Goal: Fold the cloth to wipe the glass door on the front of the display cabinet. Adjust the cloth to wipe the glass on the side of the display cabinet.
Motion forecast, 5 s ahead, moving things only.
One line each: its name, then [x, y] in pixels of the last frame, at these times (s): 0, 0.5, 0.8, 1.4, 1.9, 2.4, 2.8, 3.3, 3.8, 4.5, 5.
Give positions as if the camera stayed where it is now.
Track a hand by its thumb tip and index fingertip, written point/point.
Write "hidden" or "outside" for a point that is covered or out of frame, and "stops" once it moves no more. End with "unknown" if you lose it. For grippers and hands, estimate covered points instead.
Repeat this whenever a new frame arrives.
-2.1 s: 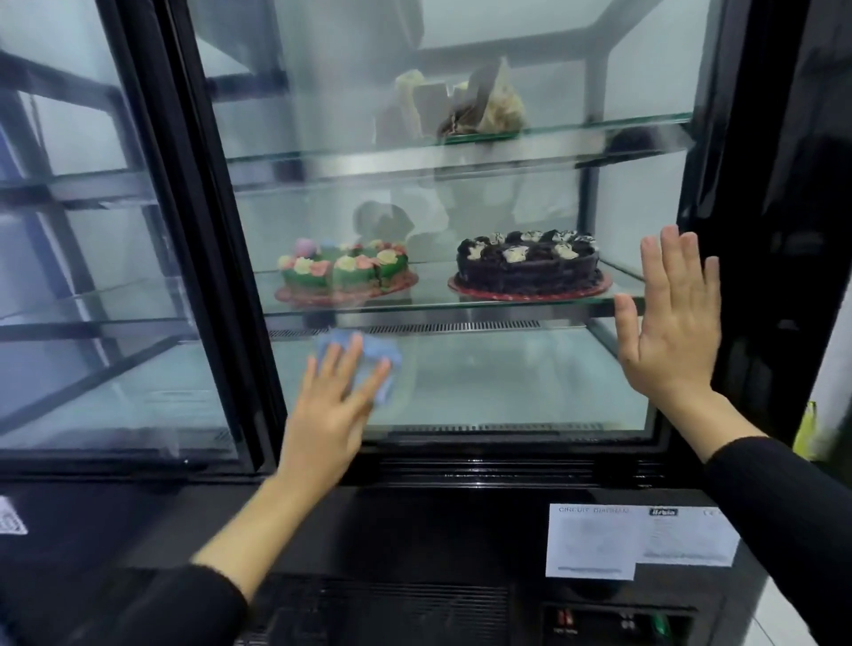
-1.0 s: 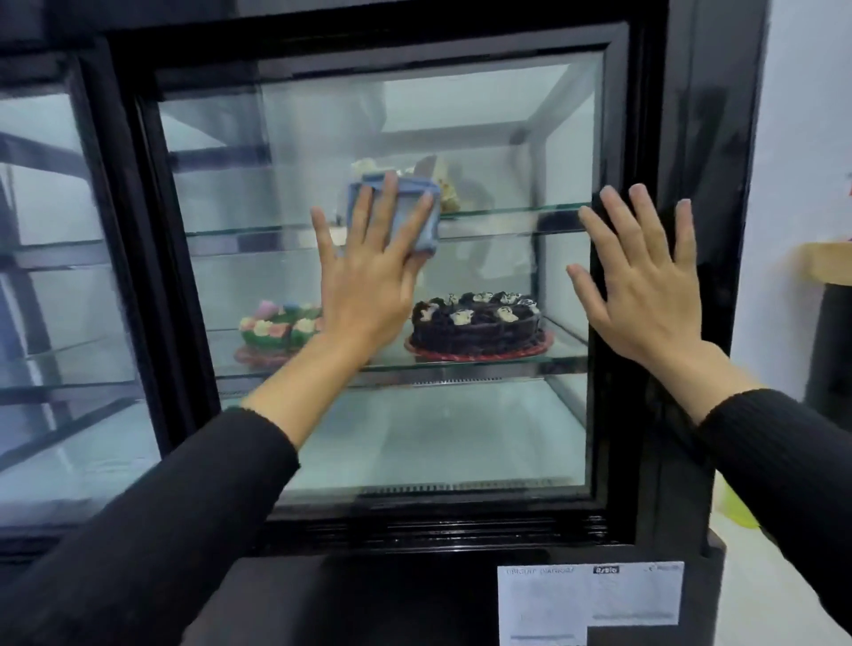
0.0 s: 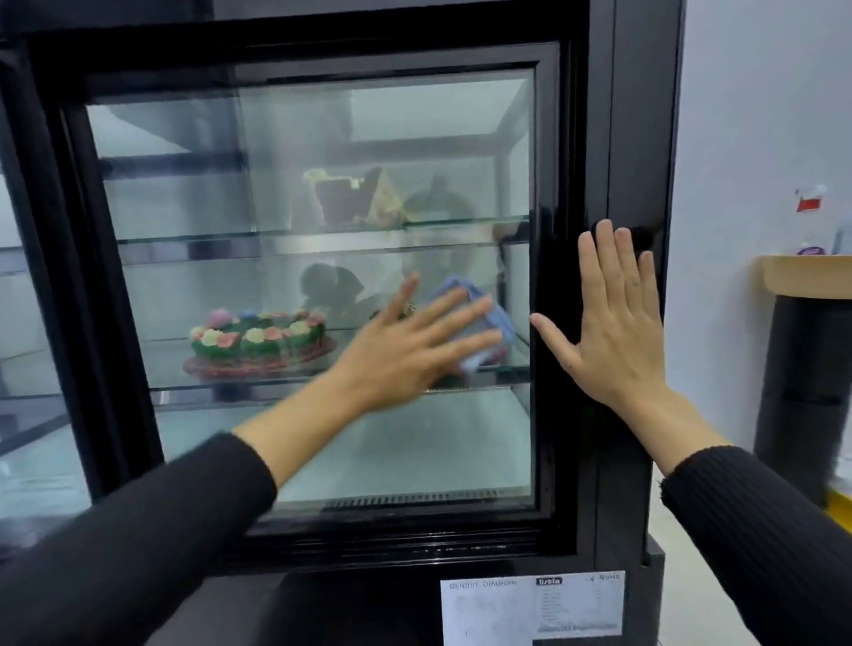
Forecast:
light blue cloth: [470, 324] [487, 355] [451, 507] [386, 535] [218, 546] [324, 538] [485, 467] [675, 274] [668, 251] [679, 217] [654, 205]
left hand: [447, 348]/[492, 320] [471, 391]/[507, 348] [440, 542]/[468, 502] [395, 570]/[401, 541] [230, 577]/[237, 557] [329, 571]/[337, 549] [461, 405]/[486, 412] [660, 239]/[638, 245] [662, 248]/[632, 225] [699, 190]/[688, 159] [664, 163]/[666, 159]
right hand: [543, 304]/[597, 233] [559, 338]/[607, 278] [491, 553]/[498, 498] [435, 582]/[460, 515] [439, 582]/[468, 515] [443, 580]/[469, 515] [537, 442]/[538, 402] [679, 257]/[689, 222] [673, 228]/[694, 222] [679, 202]/[674, 208] [628, 203]/[616, 189]

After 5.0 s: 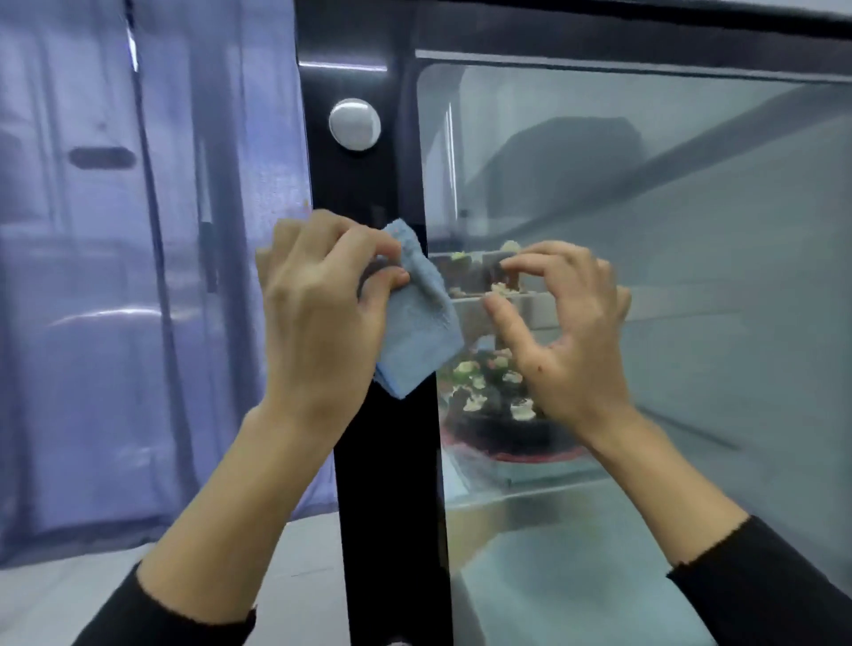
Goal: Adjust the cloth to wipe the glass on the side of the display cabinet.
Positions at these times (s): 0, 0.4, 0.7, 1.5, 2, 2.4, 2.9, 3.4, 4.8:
light blue cloth: [410, 313] [407, 278] [412, 274] [543, 261] [591, 322] [609, 192] [671, 102] [754, 100] [789, 471]
left hand: [389, 259]/[389, 253] [473, 316]/[409, 243] [484, 314]/[425, 235] [580, 296]/[547, 227] [628, 360]/[592, 292] [642, 227]/[622, 151] [711, 139]/[685, 60] [792, 138]/[775, 62] [807, 534]/[840, 478]
right hand: [488, 295]/[499, 268] [527, 299]/[527, 245] [533, 295]/[528, 244] [783, 230]/[777, 190] [835, 231]/[844, 187] outside outside outside outside

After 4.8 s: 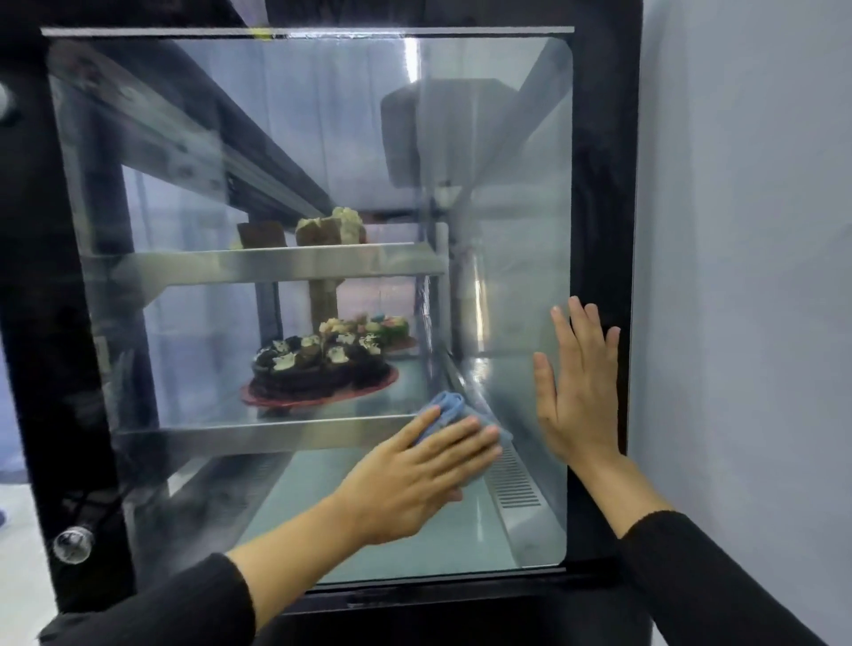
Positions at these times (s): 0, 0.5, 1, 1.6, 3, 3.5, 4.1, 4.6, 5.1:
light blue cloth: [459, 426] [413, 385] [291, 300] [168, 370] [363, 529] [435, 543] [538, 506] [551, 571] [593, 280]
left hand: [464, 484]/[493, 435] [433, 431]/[438, 373] [342, 334]/[306, 276] [228, 391]/[185, 337] [371, 557]/[395, 506] [439, 570]/[466, 521] [557, 548]/[564, 492] [532, 547]/[544, 513] [591, 260]/[603, 276]
right hand: [546, 351]/[562, 306] [541, 352]/[552, 304] [529, 344]/[541, 297] [509, 390]/[530, 342] [552, 531]/[573, 478] [569, 557]/[578, 502] [637, 564]/[626, 532] [576, 564]/[578, 561] [613, 244]/[611, 222]

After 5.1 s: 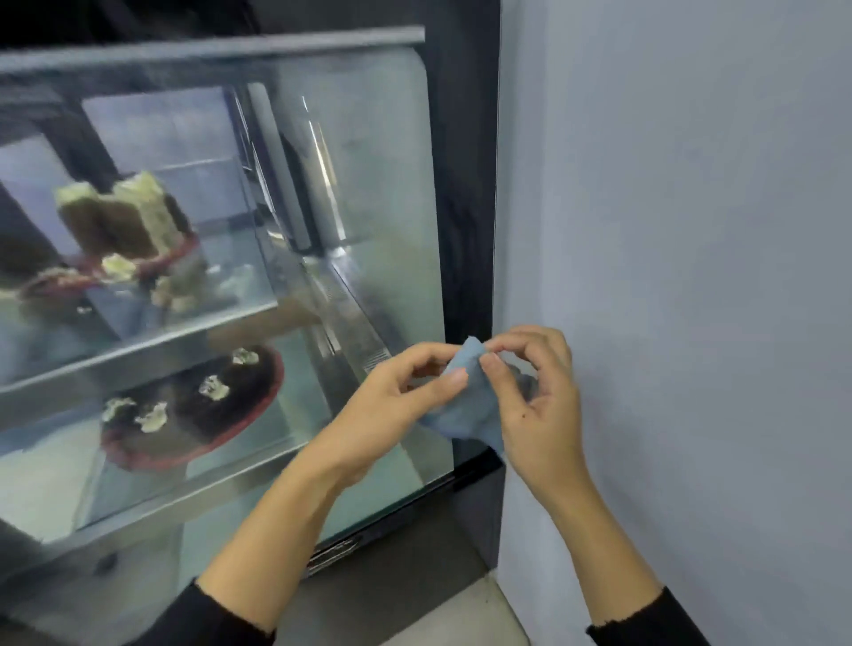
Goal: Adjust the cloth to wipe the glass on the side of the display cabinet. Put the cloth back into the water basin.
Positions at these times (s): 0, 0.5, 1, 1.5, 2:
light blue cloth: [471, 397] [467, 70] outside hidden hidden
left hand: [468, 375]/[476, 363] [439, 25]/[450, 59] outside/[847, 524] unknown
right hand: [484, 356]/[483, 352] outside unknown

